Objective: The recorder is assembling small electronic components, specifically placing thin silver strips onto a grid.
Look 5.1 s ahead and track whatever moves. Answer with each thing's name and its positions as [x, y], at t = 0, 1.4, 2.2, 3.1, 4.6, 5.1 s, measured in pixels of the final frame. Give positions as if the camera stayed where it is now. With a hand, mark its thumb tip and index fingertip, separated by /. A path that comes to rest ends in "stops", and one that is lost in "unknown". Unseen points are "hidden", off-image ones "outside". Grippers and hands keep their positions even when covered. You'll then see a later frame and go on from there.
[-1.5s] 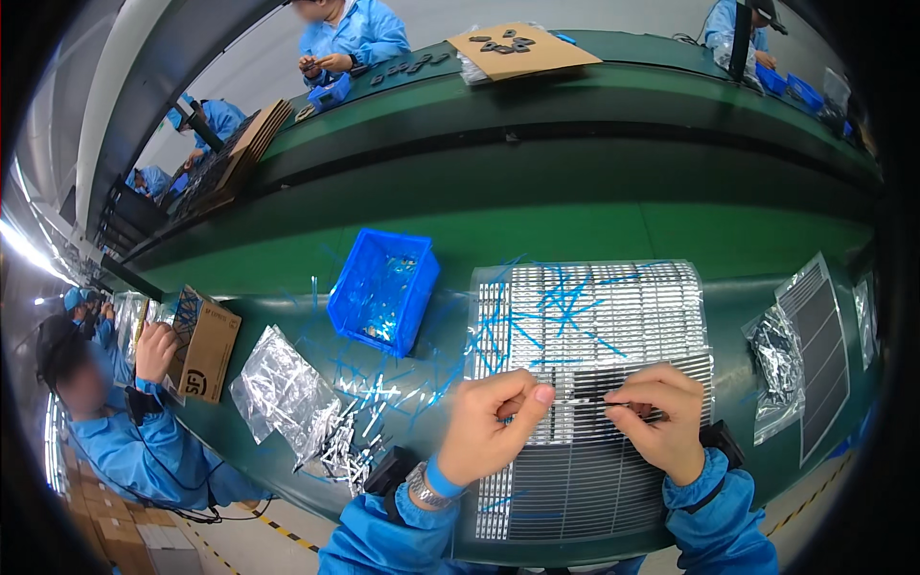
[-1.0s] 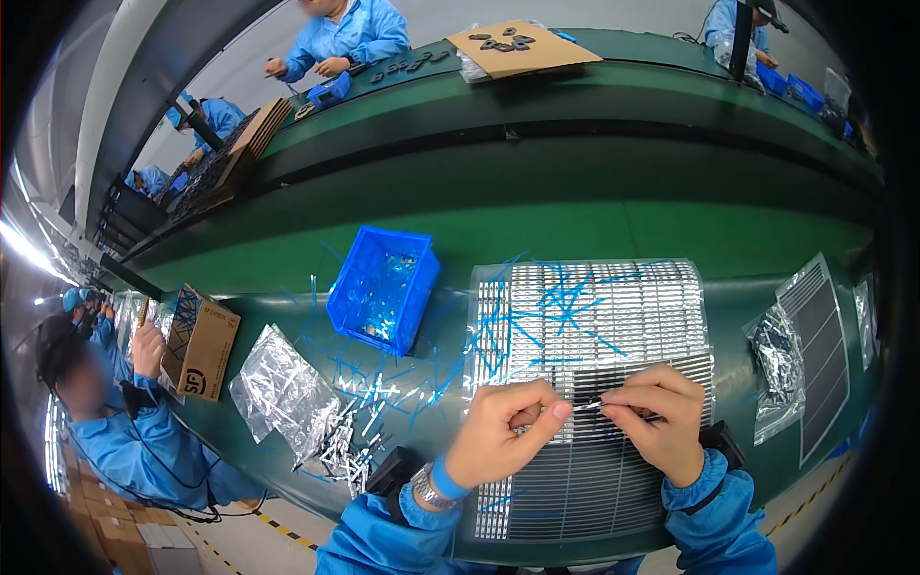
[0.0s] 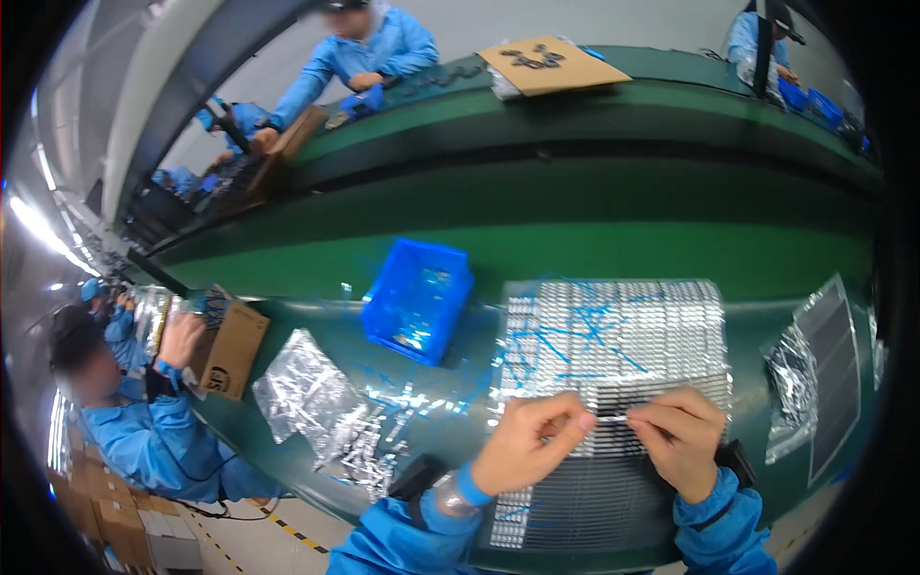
thin silver strip: [611, 418] [631, 397] [572, 473] stops
left hand: [592, 417]/[581, 427] [603, 388]/[587, 403] [534, 500]/[539, 477] [528, 497]/[534, 475] [531, 498]/[536, 479] [527, 497]/[544, 473]
right hand: [630, 426]/[636, 414] [672, 396]/[674, 392] [602, 484]/[600, 469] [602, 482]/[596, 463] stops

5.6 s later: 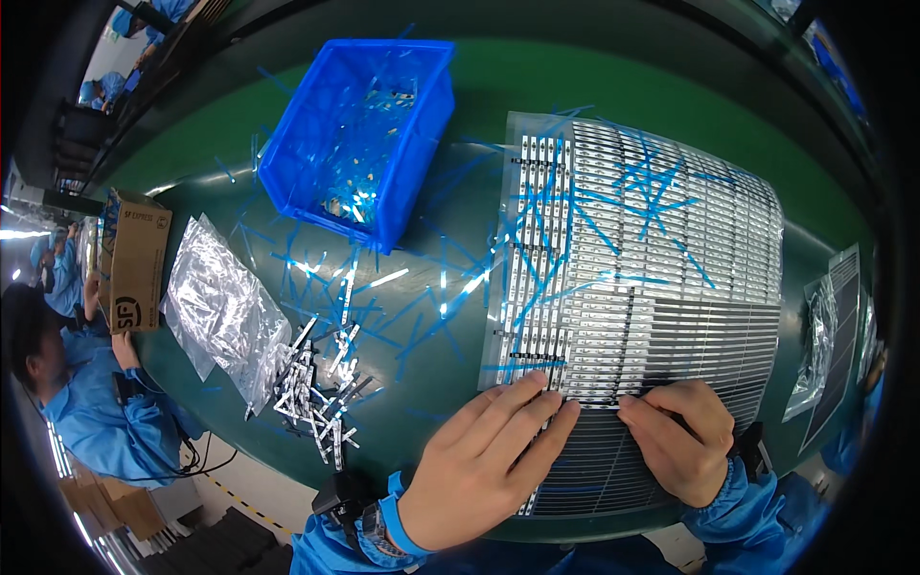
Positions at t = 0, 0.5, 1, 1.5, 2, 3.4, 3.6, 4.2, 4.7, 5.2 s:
left hand: [538, 452]/[572, 410] [539, 448]/[584, 411] [545, 447]/[586, 410] [555, 446]/[590, 406] [557, 451]/[589, 406] [554, 451]/[587, 407] [553, 449]/[586, 405] [552, 452]/[586, 410] stops
right hand: [630, 418]/[628, 400] [626, 419]/[626, 400] [645, 390]/[649, 371] [625, 393]/[637, 371] [621, 410]/[634, 385] [621, 415]/[628, 404] [617, 413]/[625, 405] [638, 415]/[620, 405] stops

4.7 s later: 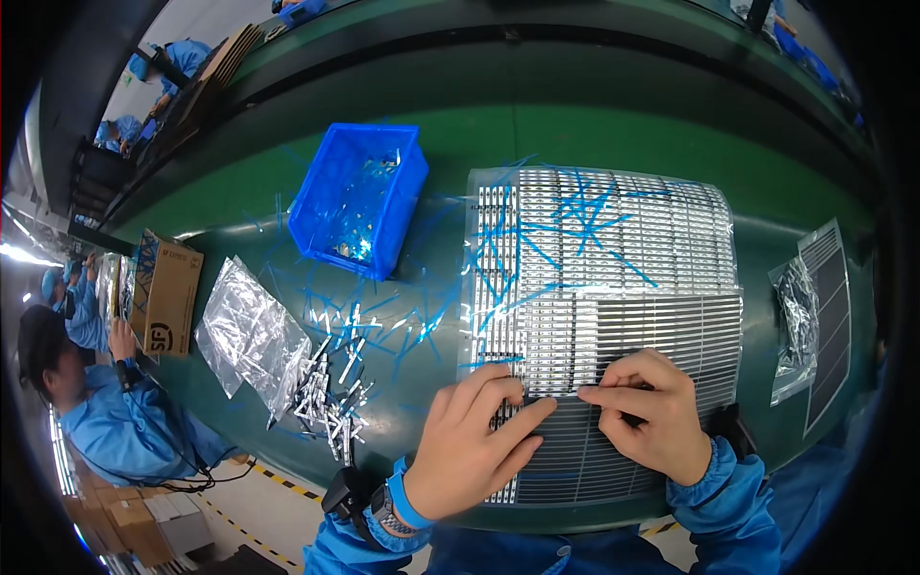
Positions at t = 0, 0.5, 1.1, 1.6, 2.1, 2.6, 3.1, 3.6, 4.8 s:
thin silver strip: hidden hidden hidden hidden [333, 429] [405, 403] [613, 346] [605, 357] [596, 359]
left hand: [535, 444]/[551, 407] [536, 444]/[552, 407] [506, 462]/[515, 443] [362, 451]/[350, 448] [311, 410]/[309, 409] [379, 413]/[382, 407] [598, 357]/[591, 348] [582, 364]/[576, 358] [574, 366]/[566, 362]
right hand: [607, 407]/[585, 394] [604, 408]/[585, 397] [609, 404]/[599, 391] [607, 404]/[602, 388] [600, 408]/[595, 391] [605, 413]/[600, 382] [624, 351]/[628, 339] [618, 361]/[620, 349] [614, 363]/[618, 356]

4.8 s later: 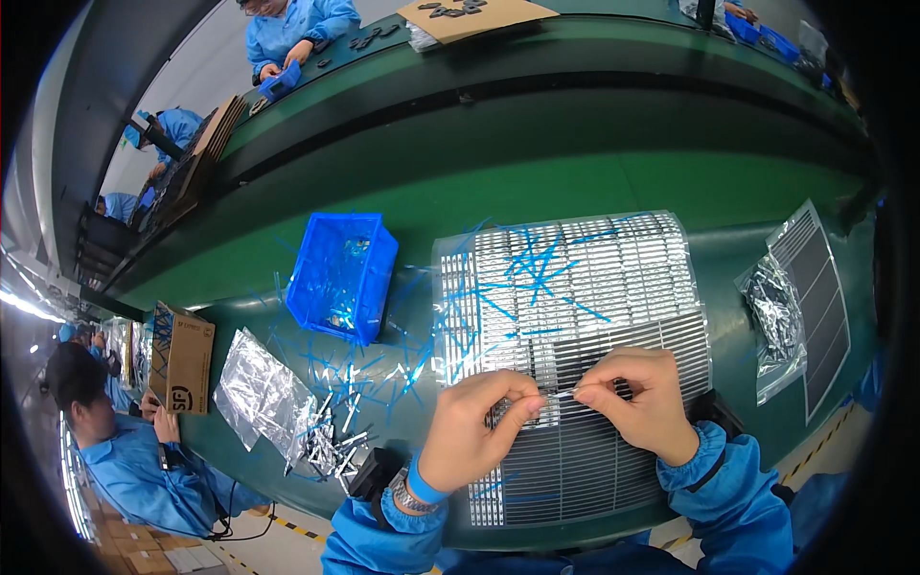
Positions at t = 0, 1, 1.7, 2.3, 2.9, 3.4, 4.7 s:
thin silver strip: [558, 392] [579, 382] [562, 410] [568, 427] [586, 444] [559, 406] [561, 364]
left hand: [538, 401]/[531, 398] [493, 369]/[488, 356] [553, 414]/[548, 408] [556, 425]/[554, 418] [556, 446]/[558, 437] [534, 413]/[529, 412] [493, 394]/[505, 376]
right hand: [575, 395]/[578, 387] [602, 366]/[593, 366] [570, 414]/[568, 403] [575, 423]/[572, 417] [568, 422]/[570, 416] [577, 408]/[578, 390] [593, 371]/[595, 362]

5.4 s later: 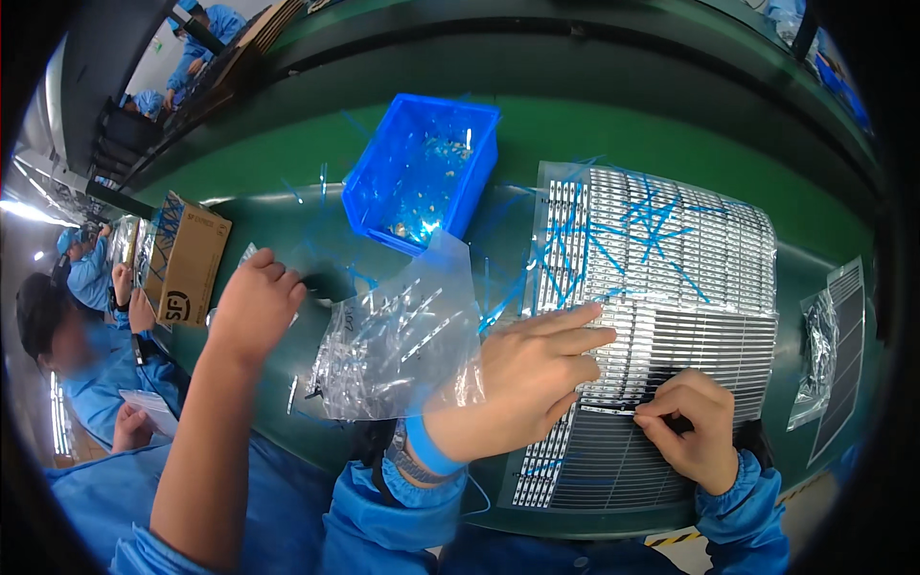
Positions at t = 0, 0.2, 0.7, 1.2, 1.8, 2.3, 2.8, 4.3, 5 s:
thin silver strip: [609, 411] [606, 409] [605, 409] [611, 408] [617, 407] [619, 404] [628, 406] [619, 421] [619, 421]
left hand: [568, 393]/[589, 379] [569, 392]/[590, 378] [570, 394]/[588, 379] [577, 401]/[595, 381] [583, 406]/[597, 381] [587, 406]/[597, 380] [599, 408]/[604, 377] [627, 376]/[623, 363] [414, 355]/[403, 339]
right hand: [635, 424]/[645, 413] [636, 423]/[647, 412] [638, 421]/[645, 413] [634, 422]/[644, 411] [632, 424]/[636, 415] [630, 423]/[636, 414] [628, 425]/[636, 415] [641, 422]/[632, 413] [633, 419]/[626, 413]

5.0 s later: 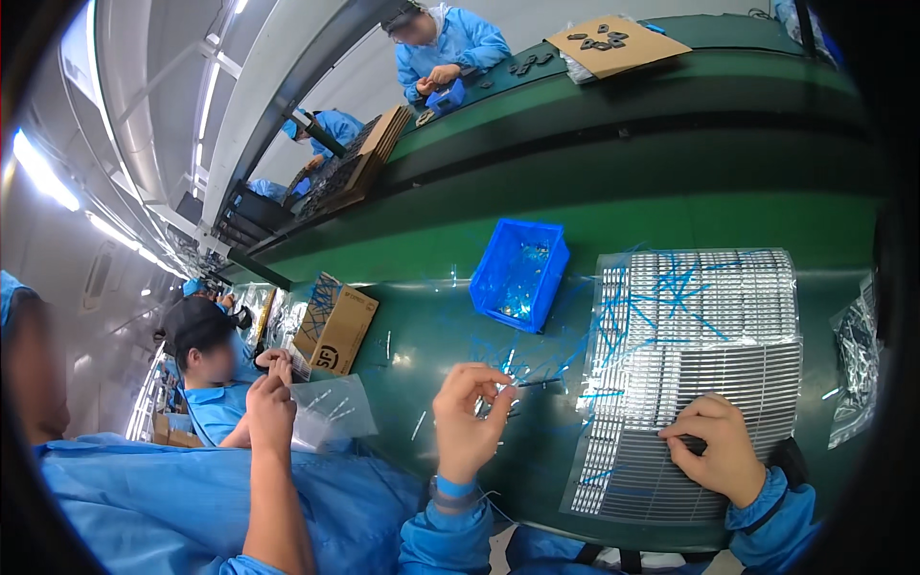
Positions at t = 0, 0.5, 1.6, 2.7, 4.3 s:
thin silver strip: [535, 382] [539, 384] [555, 381] [695, 381] [690, 384]
left hand: [511, 392]/[503, 380] [529, 389]/[528, 381] [545, 384]/[542, 378] [674, 392]/[684, 381] [680, 387]/[678, 382]
right hand: [674, 444]/[666, 438] [671, 445]/[667, 438] [671, 445]/[668, 440] [698, 386]/[697, 387] [696, 388]/[700, 380]

